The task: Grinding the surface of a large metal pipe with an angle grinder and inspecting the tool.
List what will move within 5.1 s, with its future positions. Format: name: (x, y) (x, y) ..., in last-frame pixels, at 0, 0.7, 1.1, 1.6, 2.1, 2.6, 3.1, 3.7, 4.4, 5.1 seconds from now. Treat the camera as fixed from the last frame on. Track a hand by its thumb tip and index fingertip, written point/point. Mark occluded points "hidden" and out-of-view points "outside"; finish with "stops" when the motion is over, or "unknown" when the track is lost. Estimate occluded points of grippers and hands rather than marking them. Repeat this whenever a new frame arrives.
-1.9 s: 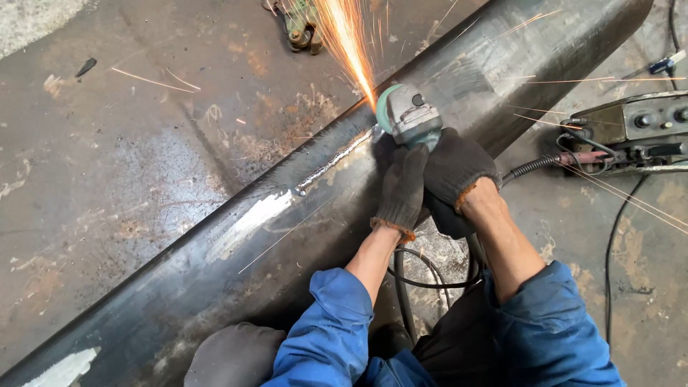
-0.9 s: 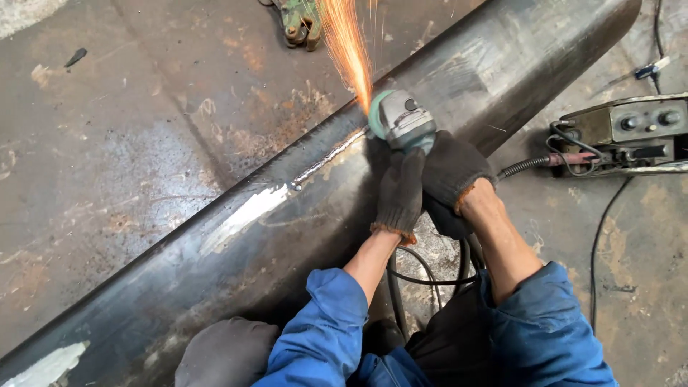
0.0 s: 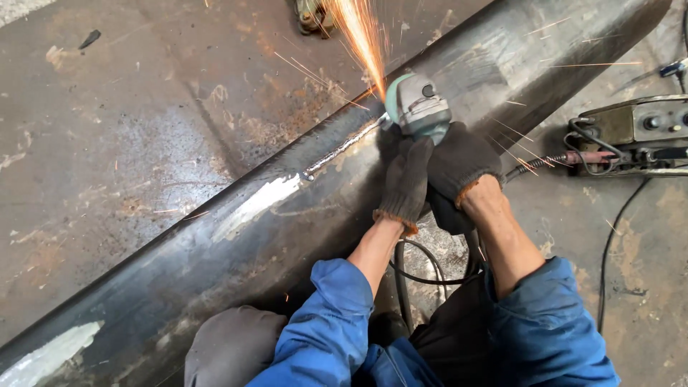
teal and grey angle grinder: (431, 131) (419, 137) (418, 135) (419, 135) (416, 136) (419, 135) (416, 136) (414, 144) stops
right hand: (404, 147)/(450, 143) (407, 149)/(445, 141) (407, 145)/(445, 141) (404, 150)/(443, 145) (406, 148)/(442, 144) (402, 147)/(444, 144) (402, 153)/(441, 148) (394, 157)/(440, 145) (398, 154)/(442, 147) (407, 151)/(444, 145)

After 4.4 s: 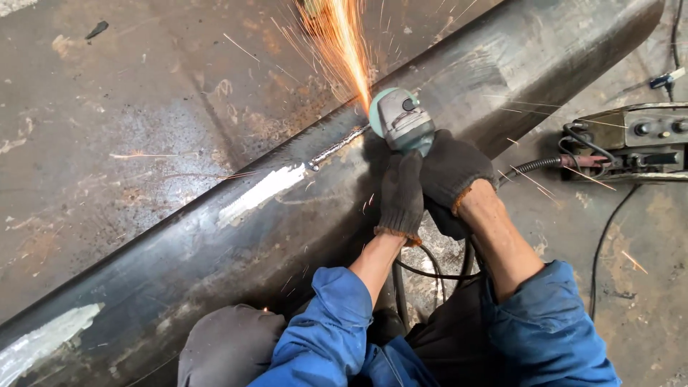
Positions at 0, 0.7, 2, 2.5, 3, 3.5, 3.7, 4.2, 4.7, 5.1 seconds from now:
teal and grey angle grinder: (417, 143) (415, 143) (420, 143) (439, 140) (431, 134) (421, 143) (414, 149) (425, 139) (425, 141) (414, 148)
left hand: (414, 153)/(421, 157) (413, 154)/(421, 152) (416, 154)/(424, 157) (438, 152)/(446, 160) (423, 147)/(429, 145) (422, 151)/(428, 159) (422, 156)/(428, 164) (425, 157)/(432, 162) (422, 160)/(430, 162) (410, 162)/(418, 162)
right hand: (402, 155)/(445, 150) (410, 152)/(447, 148) (408, 155)/(447, 149) (423, 157)/(448, 154) (414, 150)/(451, 144) (413, 153)/(447, 149) (404, 162)/(434, 153) (403, 160)/(444, 150) (396, 164)/(445, 152) (402, 161)/(444, 150)

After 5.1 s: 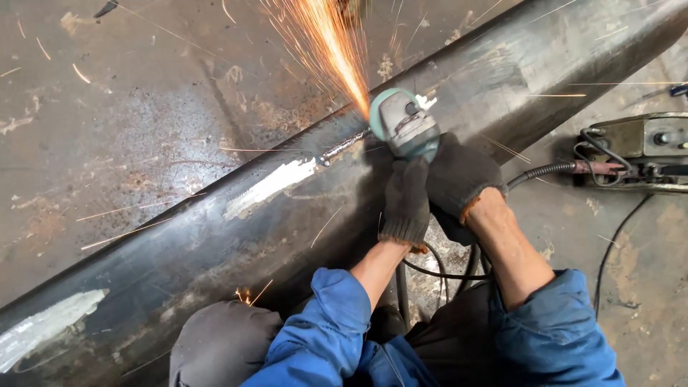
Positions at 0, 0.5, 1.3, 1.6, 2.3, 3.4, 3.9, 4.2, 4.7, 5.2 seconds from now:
teal and grey angle grinder: (421, 147) (417, 152) (429, 154) (424, 160) (397, 178) (408, 182) (406, 190) (401, 194) (401, 192) (414, 179)
left hand: (416, 161)/(425, 161) (414, 167)/(420, 162) (424, 170)/(431, 169) (420, 167)/(426, 169) (393, 174)/(399, 169) (415, 180)/(416, 171) (417, 187)/(415, 181) (409, 190)/(408, 182) (416, 191)/(410, 182) (426, 178)/(422, 170)
right hand: (409, 159)/(452, 150) (407, 164)/(447, 154) (406, 170)/(451, 162) (420, 173)/(450, 167) (411, 238)/(415, 189) (418, 247)/(432, 202) (414, 251)/(426, 205) (413, 253)/(421, 206) (418, 253)/(427, 205) (420, 242)/(436, 199)

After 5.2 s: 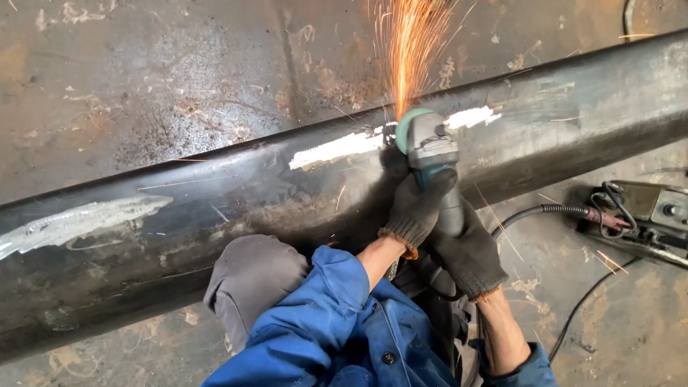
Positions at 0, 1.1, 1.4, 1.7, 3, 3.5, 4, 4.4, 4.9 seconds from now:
teal and grey angle grinder: (437, 173) (454, 173) (449, 173) (445, 175) (424, 176) (422, 179) (434, 183) (438, 183) (429, 176)
left hand: (449, 175)/(445, 168) (462, 178)/(463, 176) (455, 177)/(456, 169) (455, 178)/(454, 171) (417, 180)/(413, 176) (417, 182)/(413, 179) (429, 183)/(423, 176) (429, 182)/(427, 178) (435, 180)/(433, 175)
right hand: (430, 229)/(452, 197) (433, 226)/(460, 201) (433, 227)/(461, 201) (434, 228)/(460, 201) (432, 231)/(459, 204) (439, 245)/(455, 210) (435, 242)/(463, 212) (441, 241)/(464, 212) (424, 227)/(454, 205)

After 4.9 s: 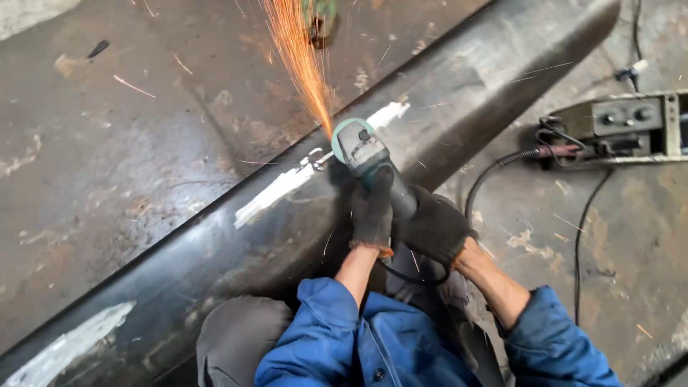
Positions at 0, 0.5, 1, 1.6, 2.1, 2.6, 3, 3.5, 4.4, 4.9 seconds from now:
teal and grey angle grinder: (378, 172) (380, 175) (378, 174) (379, 175) (375, 176) (392, 166) (388, 164) (380, 170) (387, 165) (392, 165)
left hand: (385, 173)/(384, 168) (390, 174)/(388, 168) (387, 175)/(387, 170) (385, 176)/(384, 170) (384, 177)/(381, 170) (398, 164)/(397, 160) (399, 164)/(400, 158) (391, 167)/(391, 159) (398, 166)/(400, 161) (402, 164)/(401, 158)

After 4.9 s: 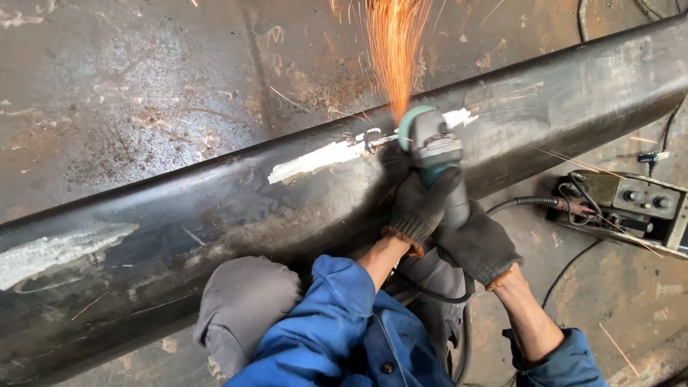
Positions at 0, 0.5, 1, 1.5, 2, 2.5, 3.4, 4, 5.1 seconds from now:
teal and grey angle grinder: (443, 170) (445, 170) (451, 166) (447, 173) (454, 169) (459, 168) (453, 169) stops
left hand: (456, 172)/(449, 165) (459, 174)/(453, 168) (465, 167)/(460, 161) (464, 176)/(460, 172) (470, 171)/(465, 168) (474, 174)/(471, 173) (469, 173)/(466, 172) (465, 172)/(461, 163) (462, 169)/(459, 170)
right hand: (437, 223)/(452, 208) (436, 226)/(453, 217) (438, 219)/(455, 215) (439, 219)/(460, 212) (439, 224)/(459, 215) (447, 220)/(461, 221) (444, 220)/(463, 215) (445, 221)/(468, 213) (441, 215)/(458, 210)

